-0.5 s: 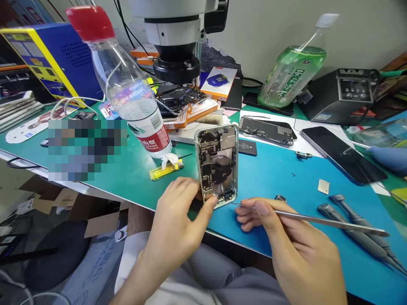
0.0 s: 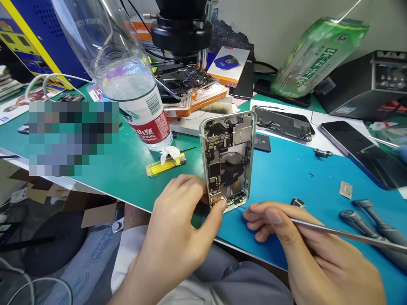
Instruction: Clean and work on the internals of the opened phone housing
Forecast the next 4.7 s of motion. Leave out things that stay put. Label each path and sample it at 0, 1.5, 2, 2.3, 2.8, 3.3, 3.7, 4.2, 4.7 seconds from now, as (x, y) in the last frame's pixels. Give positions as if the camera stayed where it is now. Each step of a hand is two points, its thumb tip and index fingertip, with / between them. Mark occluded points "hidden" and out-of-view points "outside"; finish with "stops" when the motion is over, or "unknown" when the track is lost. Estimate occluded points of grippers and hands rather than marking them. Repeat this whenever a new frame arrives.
long thin metal tool: (328, 230) (336, 228) (338, 225) (346, 219) (342, 219) (333, 221) (341, 217) (343, 220) (326, 214)
right hand: (267, 209)/(250, 214) (274, 209)/(256, 220) (279, 209)/(260, 223) (280, 204)/(264, 225) (275, 202)/(257, 215) (269, 205)/(253, 220) (279, 203)/(261, 220) (288, 203)/(261, 214) (282, 200)/(257, 214)

